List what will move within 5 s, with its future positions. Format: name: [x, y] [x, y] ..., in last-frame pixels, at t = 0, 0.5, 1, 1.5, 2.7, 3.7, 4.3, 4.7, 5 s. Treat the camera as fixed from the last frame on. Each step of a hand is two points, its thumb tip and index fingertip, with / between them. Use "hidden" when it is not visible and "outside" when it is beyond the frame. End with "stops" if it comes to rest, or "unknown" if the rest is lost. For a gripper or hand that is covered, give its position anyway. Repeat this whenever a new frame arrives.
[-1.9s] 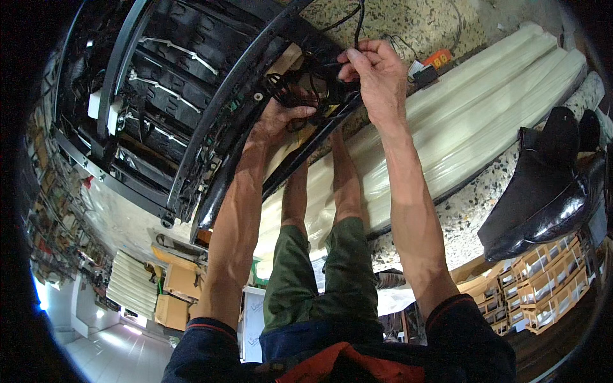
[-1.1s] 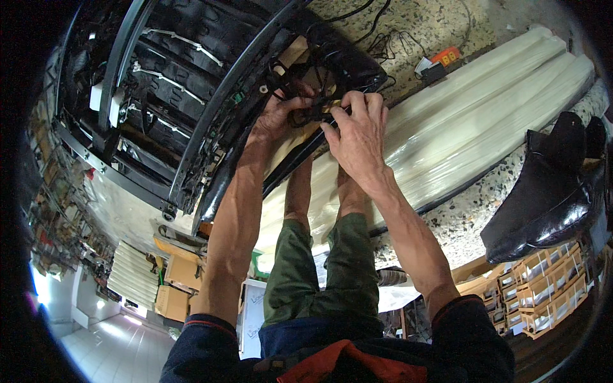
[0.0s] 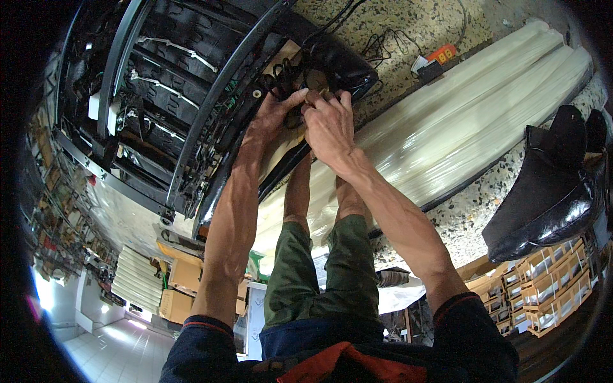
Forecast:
black power cable bundle: [292, 84] [292, 86] [288, 87] [288, 95] [295, 100] [300, 103] [265, 78] [263, 70] [258, 72]
left hand: [305, 93]/[304, 86] [303, 89]/[302, 86] [296, 89]/[298, 88] [303, 107]/[303, 89] [278, 105]/[287, 99] [297, 106]/[303, 103] [267, 94]/[269, 88] [268, 93]/[269, 89] [263, 88]/[266, 88]
right hand: [310, 118]/[308, 114] [375, 87]/[378, 73] [375, 97]/[381, 81] [391, 87]/[391, 79] [299, 80]/[313, 79] [340, 90]/[347, 88] [410, 264]/[410, 265] [415, 261]/[415, 259] [441, 235]/[442, 232]

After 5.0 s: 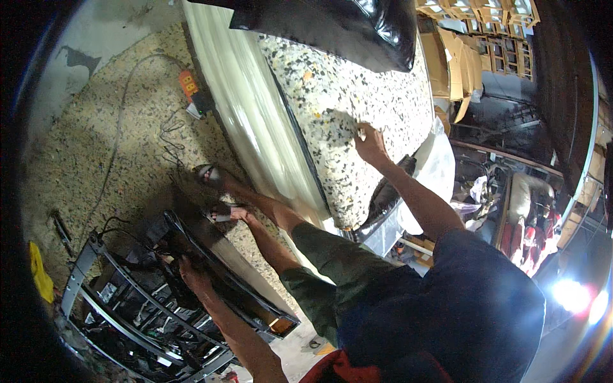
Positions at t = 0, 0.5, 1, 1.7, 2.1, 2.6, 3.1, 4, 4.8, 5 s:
black power cable bundle: [173, 257] [187, 244] [189, 247] [191, 250] [187, 253] [187, 248] [187, 246] [185, 250] stops
black zip tie: [359, 131] hidden hidden hidden hidden [195, 231] [194, 244] hidden hidden [139, 206]
left hand: [184, 257]/[186, 252] [193, 250]/[192, 243] [193, 248]/[193, 240] [194, 251]/[193, 242] [192, 255]/[190, 246] [193, 253]/[192, 244] [197, 250]/[193, 242] [197, 255]/[199, 249] [196, 257]/[196, 253] [194, 258]/[193, 252]
right hand: [357, 130]/[355, 126] [340, 55]/[339, 48] [344, 47]/[341, 43] [352, 53]/[353, 53] [303, 71]/[299, 60] [196, 233]/[197, 231] [192, 246]/[191, 241] [201, 249]/[197, 248] [181, 252]/[183, 248] [134, 225]/[134, 214]

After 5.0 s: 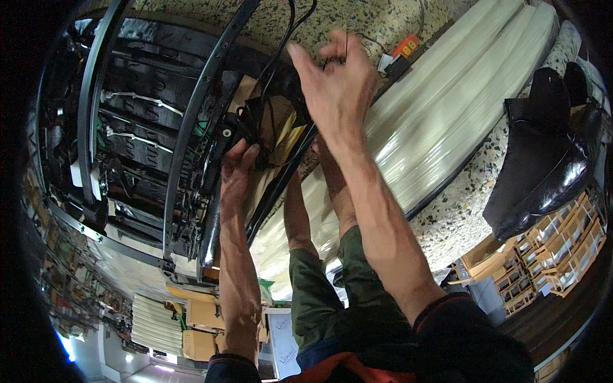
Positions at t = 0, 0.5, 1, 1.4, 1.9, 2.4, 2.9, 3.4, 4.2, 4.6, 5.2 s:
black zip tie: [345, 50] [318, 88] [297, 122] [284, 146] [282, 143] [281, 140] [280, 137] [290, 114] [282, 125] [275, 117] [331, 46]
left hand: [260, 146]/[260, 138] [257, 142]/[258, 137] [263, 145]/[263, 139] [261, 147]/[254, 142] [258, 143]/[261, 146] [254, 134]/[269, 135] [261, 145]/[263, 133] [260, 144]/[259, 125] [259, 144]/[261, 129] [262, 142]/[267, 131] [267, 146]/[267, 137]
right hand: [304, 45]/[323, 41] [302, 13]/[310, 18] [313, 21]/[323, 27] [279, 147]/[282, 142] [269, 154]/[276, 144] [269, 150]/[275, 139] [281, 138]/[281, 131] [282, 126]/[285, 120] [282, 128]/[281, 126] [267, 127]/[271, 128] [285, 63]/[292, 65]

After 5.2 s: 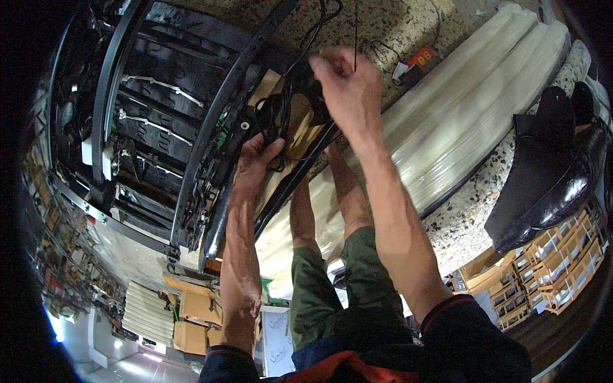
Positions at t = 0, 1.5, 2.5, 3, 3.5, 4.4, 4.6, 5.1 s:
black power cable bundle: [274, 123] [274, 124] [277, 124] [274, 126] [274, 128] [269, 137] [271, 136] [272, 130]
black zip tie: [355, 50] [328, 29] [349, 54] [310, 106] [316, 110] [304, 173] [314, 162] [328, 153]
right hand: [311, 62]/[316, 65] [306, 36]/[307, 42] [320, 47]/[332, 42] [292, 111]/[295, 106] [291, 115]/[293, 111] [292, 173]/[292, 161] [296, 171]/[297, 160] [298, 164]/[302, 148]

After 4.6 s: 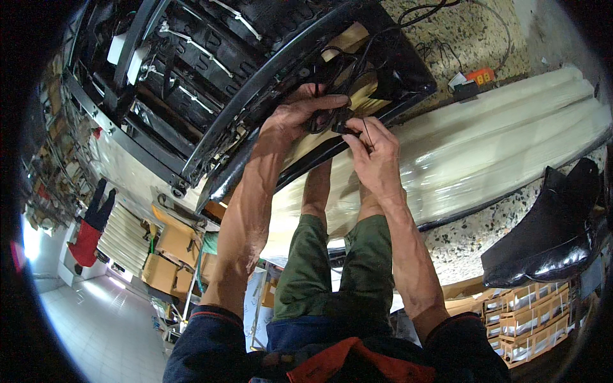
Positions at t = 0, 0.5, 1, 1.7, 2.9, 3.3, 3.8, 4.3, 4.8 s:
black zip tie: [367, 134] [383, 130] [371, 120] [363, 138] [396, 155] [395, 142] [374, 101] [361, 93] [372, 103]
left hand: [346, 100]/[340, 99] [346, 95]/[342, 96] [349, 94]/[346, 100] [341, 76]/[348, 83] [342, 97]/[341, 99] [341, 100]/[340, 100] [343, 105]/[341, 91] [357, 115]/[349, 95] [353, 114]/[344, 96]
right hand: [346, 137]/[350, 126] [349, 131]/[358, 116] [346, 132]/[356, 105] [342, 139]/[351, 109] [382, 134]/[383, 131] [378, 129]/[379, 119] [373, 112]/[376, 103] [364, 99]/[367, 91] [376, 101]/[377, 98]

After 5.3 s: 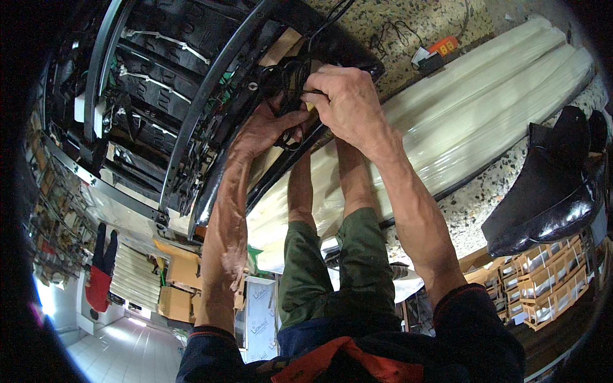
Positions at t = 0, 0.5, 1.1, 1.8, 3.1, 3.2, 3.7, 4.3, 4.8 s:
black zip tie: [310, 93] [341, 77] [325, 57] outside [343, 60] [337, 57] [331, 53] [333, 56] [294, 154]
left hand: [304, 116]/[300, 100] [299, 111]/[290, 99] [301, 111]/[294, 102] [302, 110]/[295, 105] [307, 115]/[299, 101] [308, 114]/[298, 101] [310, 113]/[299, 94] [314, 104]/[307, 89] [309, 103]/[306, 93]
right hand: [307, 95]/[309, 86] [327, 69]/[331, 67] [296, 65]/[308, 70] outside [301, 72]/[311, 77] [302, 70]/[312, 76] [304, 72]/[315, 75] [303, 70]/[315, 71] [295, 157]/[297, 146]

